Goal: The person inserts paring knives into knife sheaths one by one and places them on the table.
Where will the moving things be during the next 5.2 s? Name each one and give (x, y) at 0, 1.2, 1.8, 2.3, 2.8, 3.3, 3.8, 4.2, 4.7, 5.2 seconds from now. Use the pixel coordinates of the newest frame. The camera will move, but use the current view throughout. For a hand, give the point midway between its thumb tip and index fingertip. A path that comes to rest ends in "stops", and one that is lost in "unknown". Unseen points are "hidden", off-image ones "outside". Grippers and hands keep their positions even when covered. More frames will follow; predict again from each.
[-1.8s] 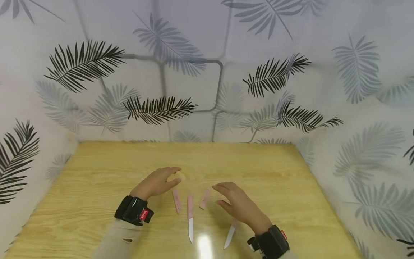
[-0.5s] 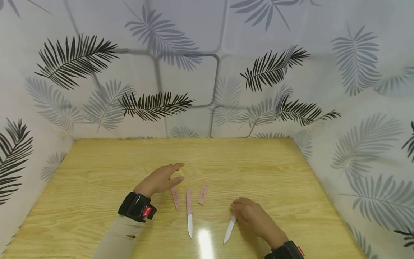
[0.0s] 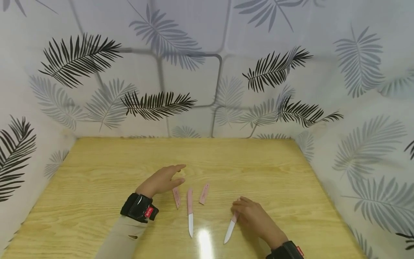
paring knife with pink handle: (233, 222) (230, 217) (231, 215) (231, 213) (227, 212) (225, 204) (218, 191) stops
left hand: (188, 169) (189, 171) (188, 173) (187, 173) (185, 176) (187, 179) (191, 176) (204, 180) (207, 186) (207, 187)
right hand: (233, 207) (235, 212) (235, 210) (234, 211) (231, 210) (230, 203) (223, 193) stops

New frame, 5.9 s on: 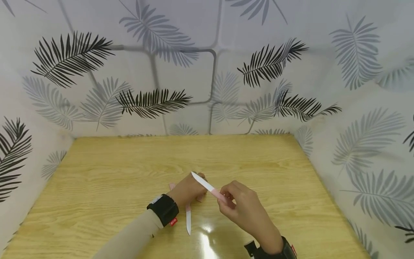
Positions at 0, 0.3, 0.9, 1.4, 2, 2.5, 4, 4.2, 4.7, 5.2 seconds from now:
paring knife with pink handle: (213, 190) (212, 191) (211, 192) (210, 192) (212, 190) (211, 192) (207, 195) stops
pink knife sheath: (202, 193) (201, 194) (203, 193) (203, 191) (194, 186) (184, 179) (176, 177) (177, 177) (176, 180) (179, 183)
left hand: (204, 186) (202, 187) (204, 190) (206, 188) (197, 182) (187, 176) (178, 172) (178, 173) (176, 174) (179, 179)
right hand: (221, 193) (221, 194) (219, 194) (219, 194) (219, 193) (219, 194) (215, 197) stops

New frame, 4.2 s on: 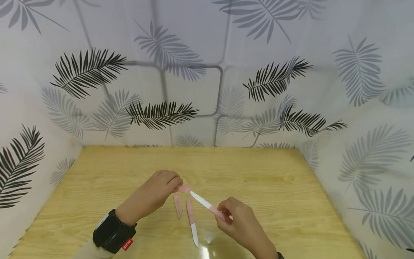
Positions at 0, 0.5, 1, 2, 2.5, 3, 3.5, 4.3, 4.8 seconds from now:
pink knife sheath: (182, 187) (181, 190) (184, 194) (188, 197) (192, 196) (196, 197) (198, 198) (200, 201) (200, 202)
left hand: (183, 183) (181, 184) (183, 189) (187, 191) (190, 189) (191, 194) (194, 192) stops

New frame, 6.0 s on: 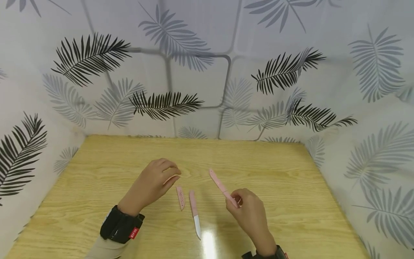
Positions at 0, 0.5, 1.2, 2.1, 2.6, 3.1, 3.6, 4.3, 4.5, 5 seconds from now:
paring knife with pink handle: (224, 190) (235, 194) (247, 207) stops
pink knife sheath: (216, 179) (231, 184) (242, 197) stops
left hand: (183, 173) (181, 178) (180, 182) (180, 182) (181, 183) (179, 186) (178, 187) (168, 188) stops
right hand: (229, 194) (238, 199) (246, 206) (247, 212) (247, 209) (233, 192) (211, 188) (198, 192) (197, 194) (193, 198)

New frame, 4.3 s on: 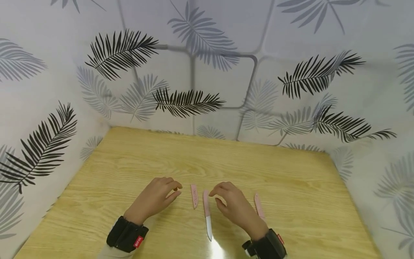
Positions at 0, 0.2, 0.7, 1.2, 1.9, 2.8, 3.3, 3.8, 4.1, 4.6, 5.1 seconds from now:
paring knife with pink handle: (208, 216) (208, 216) (208, 216) (208, 216) (206, 217) (205, 209) (207, 207) (211, 196) (212, 193) (215, 192) (216, 192)
right hand: (214, 193) (212, 195) (207, 199) (207, 201) (206, 204) (211, 202) (214, 203) (218, 196) (221, 195) stops

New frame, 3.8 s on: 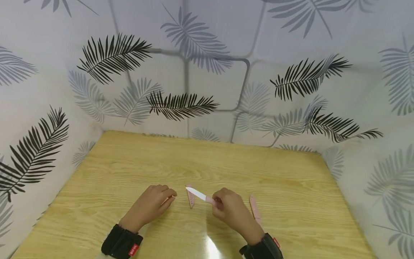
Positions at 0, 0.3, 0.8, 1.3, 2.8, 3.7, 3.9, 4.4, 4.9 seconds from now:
paring knife with pink handle: (206, 198) (208, 196) (210, 194) (212, 194) (219, 194) (220, 195) stops
left hand: (179, 192) (180, 192) (182, 193) (181, 194) (192, 187) (195, 191) stops
right hand: (214, 198) (217, 196) (219, 195) (220, 197) (227, 199) stops

